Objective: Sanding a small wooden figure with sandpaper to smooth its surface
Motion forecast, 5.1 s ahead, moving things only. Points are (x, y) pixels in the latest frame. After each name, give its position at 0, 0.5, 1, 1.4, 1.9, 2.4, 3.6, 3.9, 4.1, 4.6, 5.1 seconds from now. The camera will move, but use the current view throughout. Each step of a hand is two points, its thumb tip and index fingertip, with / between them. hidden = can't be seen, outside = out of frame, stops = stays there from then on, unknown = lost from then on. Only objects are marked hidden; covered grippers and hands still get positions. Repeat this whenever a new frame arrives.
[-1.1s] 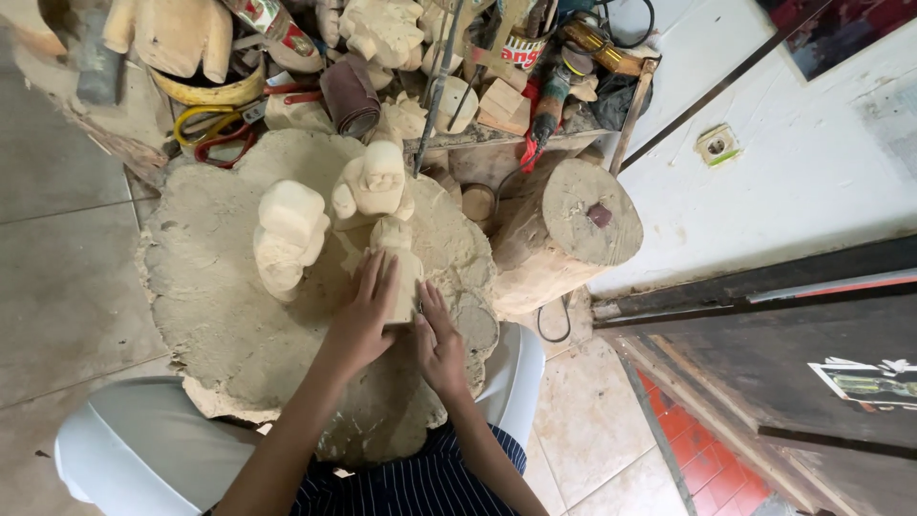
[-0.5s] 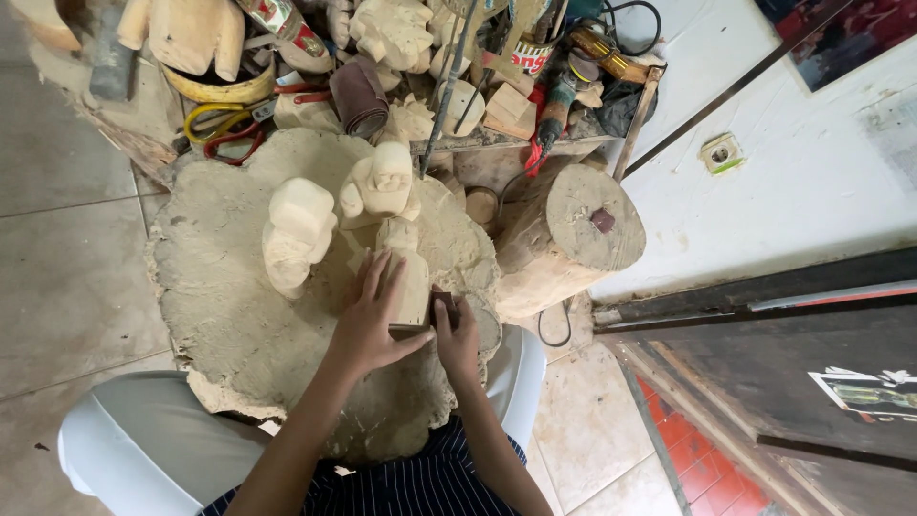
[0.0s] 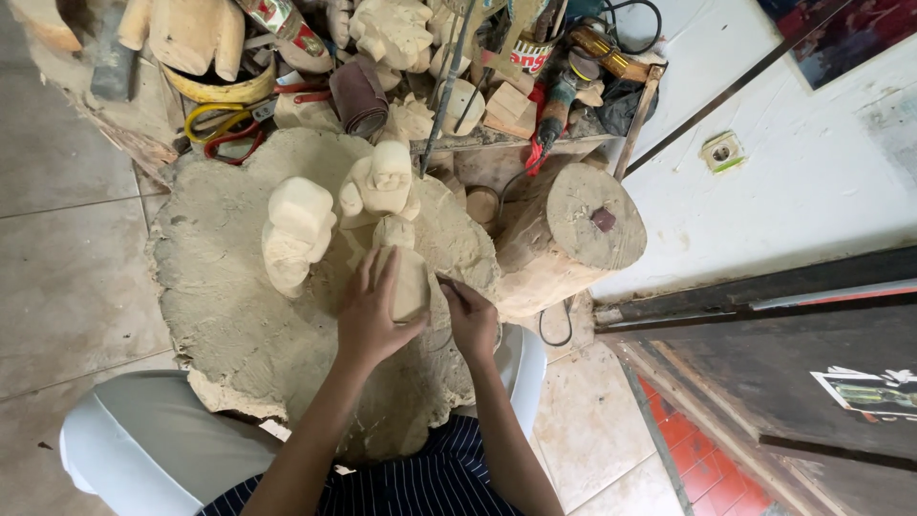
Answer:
folded dark maroon sandpaper piece: (446, 288) (430, 270) (431, 269) (432, 272) (433, 274) (431, 269) hidden hidden hidden hidden (445, 271)
left hand: (431, 313)/(398, 245) (430, 316)/(393, 245) (429, 318)/(395, 245) (428, 318)/(397, 246) (431, 320)/(398, 247) (430, 318)/(398, 247) (429, 318)/(397, 246) (432, 315)/(396, 243) (432, 317)/(401, 246) (435, 316)/(398, 247) (432, 311)/(371, 244)
right hand: (444, 285)/(441, 277) (432, 269)/(422, 256) (437, 269)/(426, 258) (440, 278)/(428, 261) (441, 278)/(428, 264) (441, 276)/(426, 261) (442, 294)/(427, 285) (443, 286)/(430, 278) (447, 270)/(431, 265) (438, 253)/(425, 248) (451, 259)/(444, 260)

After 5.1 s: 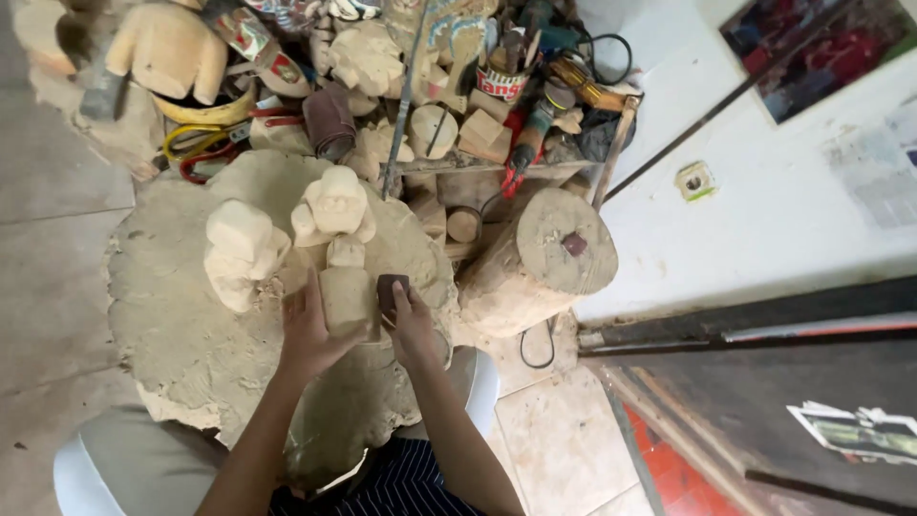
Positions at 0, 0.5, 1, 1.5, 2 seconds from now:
small blocky wooden figure: (347, 290) (352, 306) (343, 336) (320, 369) (344, 316)
folded dark maroon sandpaper piece: (393, 294) (402, 303) (395, 322) (387, 338) (403, 332)
left hand: (367, 333)/(312, 266) (368, 326)/(333, 275) (373, 356)/(354, 308) (324, 441)/(331, 391) (302, 371)/(330, 360)
right hand: (396, 283)/(395, 283) (409, 297)/(410, 286) (407, 319)/(399, 314) (404, 329)/(391, 327) (420, 330)/(414, 332)

